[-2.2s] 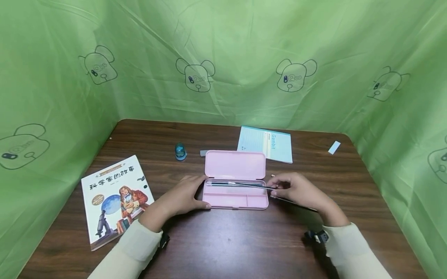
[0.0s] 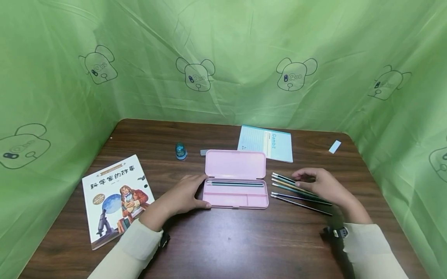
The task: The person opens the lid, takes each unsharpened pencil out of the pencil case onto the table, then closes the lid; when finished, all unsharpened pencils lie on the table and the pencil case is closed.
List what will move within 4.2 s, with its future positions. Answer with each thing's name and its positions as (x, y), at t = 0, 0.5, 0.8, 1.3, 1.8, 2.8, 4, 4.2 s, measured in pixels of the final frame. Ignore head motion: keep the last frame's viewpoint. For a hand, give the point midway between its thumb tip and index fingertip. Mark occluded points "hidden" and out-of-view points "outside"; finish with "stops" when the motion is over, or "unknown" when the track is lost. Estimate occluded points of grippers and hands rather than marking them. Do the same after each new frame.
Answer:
light teal pencil: (237, 181) (237, 181) (238, 188) (238, 193) (239, 193) (271, 182) (301, 184) (301, 183)
right hand: (293, 182) (254, 188) (253, 189) (249, 195) (249, 196) (284, 188) (312, 187) (312, 187)

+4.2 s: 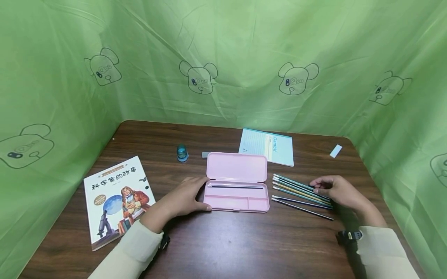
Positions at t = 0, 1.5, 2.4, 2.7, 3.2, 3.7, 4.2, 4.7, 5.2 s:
dark blue pencil: (237, 187) (236, 189) (238, 195) (239, 196) (240, 195) (271, 185) (303, 182) stops
right hand: (313, 190) (250, 193) (247, 198) (247, 199) (249, 199) (278, 191) (312, 189) stops

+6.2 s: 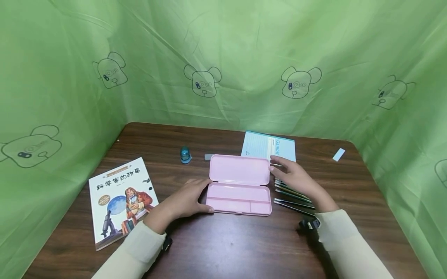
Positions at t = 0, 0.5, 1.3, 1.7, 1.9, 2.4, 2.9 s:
left hand: (212, 196) (210, 196) (223, 186) (228, 184) unknown
right hand: (271, 164) (268, 168) (248, 186) (242, 183) unknown

